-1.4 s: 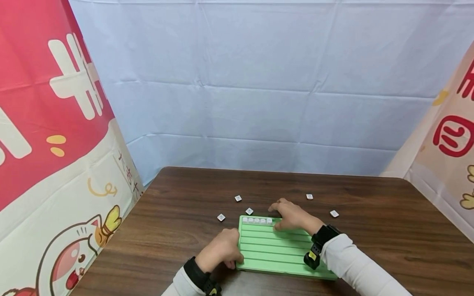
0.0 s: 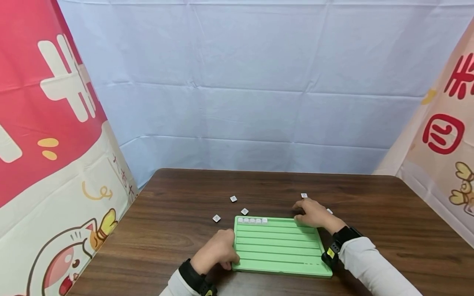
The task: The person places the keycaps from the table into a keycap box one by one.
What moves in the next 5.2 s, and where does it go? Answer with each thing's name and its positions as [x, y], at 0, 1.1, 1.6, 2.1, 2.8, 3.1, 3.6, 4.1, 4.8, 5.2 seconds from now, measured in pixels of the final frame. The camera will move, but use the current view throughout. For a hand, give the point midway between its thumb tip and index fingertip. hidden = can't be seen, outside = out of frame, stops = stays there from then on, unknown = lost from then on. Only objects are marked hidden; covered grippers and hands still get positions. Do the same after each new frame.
small white keycap: [330, 211] hidden hidden [325, 212] [325, 212] [325, 206] [323, 207] [320, 206] [317, 208] [317, 209]
right hand: [299, 214] [321, 213] [325, 215] [330, 213] [329, 212] [327, 207] [325, 206] [322, 208] stops

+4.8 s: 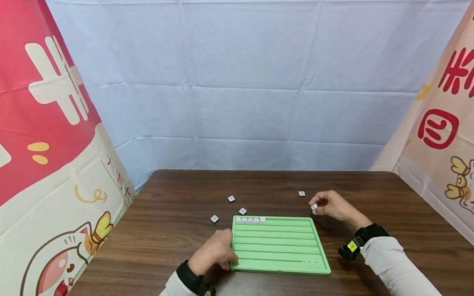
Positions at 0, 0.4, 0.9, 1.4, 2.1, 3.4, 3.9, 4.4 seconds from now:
small white keycap: [314, 206] [314, 207] [313, 207] [313, 207] [307, 206] [281, 216] [272, 219] [269, 220]
right hand: [317, 208] [318, 207] [318, 208] [318, 207] [312, 207] [287, 218] [278, 221] [275, 222]

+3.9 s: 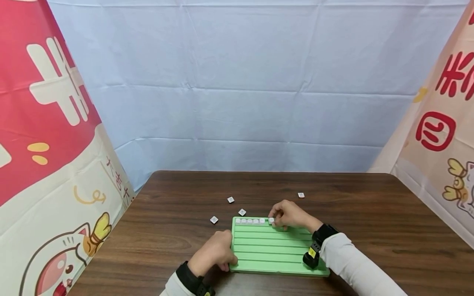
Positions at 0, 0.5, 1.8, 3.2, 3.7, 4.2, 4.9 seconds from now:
right hand: [278, 222] [274, 224] [274, 224] [275, 222] [278, 221] [283, 214] [293, 204]

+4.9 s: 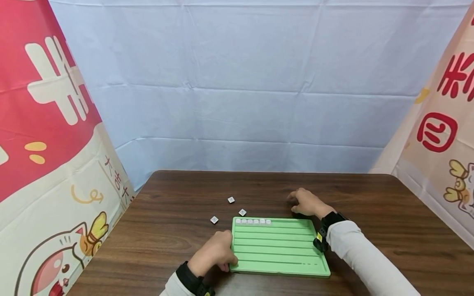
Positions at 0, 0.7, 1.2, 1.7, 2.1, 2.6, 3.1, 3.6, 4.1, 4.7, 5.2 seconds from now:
small white keycap: hidden hidden hidden hidden hidden hidden [288, 200] [286, 203] [283, 205] [284, 212] [282, 213]
right hand: [294, 204] [299, 197] [300, 199] [303, 201] [303, 201] [297, 200] [292, 199] [288, 200] [287, 206] [289, 214] [287, 212]

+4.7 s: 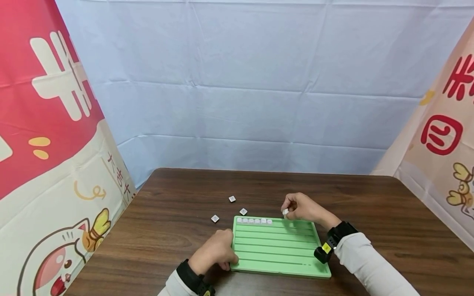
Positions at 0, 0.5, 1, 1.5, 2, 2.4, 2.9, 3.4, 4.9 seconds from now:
small white keycap: [285, 212] [284, 213] [283, 213] [282, 214] [279, 220] stops
right hand: [290, 214] [289, 212] [288, 215] [288, 215] [285, 221] stops

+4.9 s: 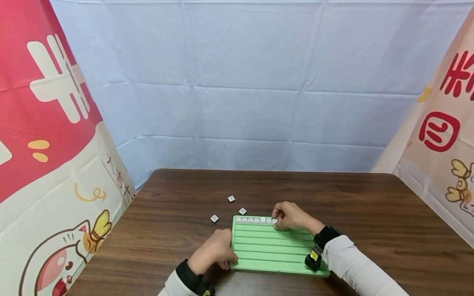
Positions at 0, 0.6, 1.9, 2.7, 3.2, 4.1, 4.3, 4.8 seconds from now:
left hand: [238, 255] [240, 246] [253, 224] [247, 223] [240, 221] [229, 218] stops
right hand: [280, 222] [283, 218] [291, 219] [297, 224] [308, 227] [322, 242] [323, 245] [324, 254]

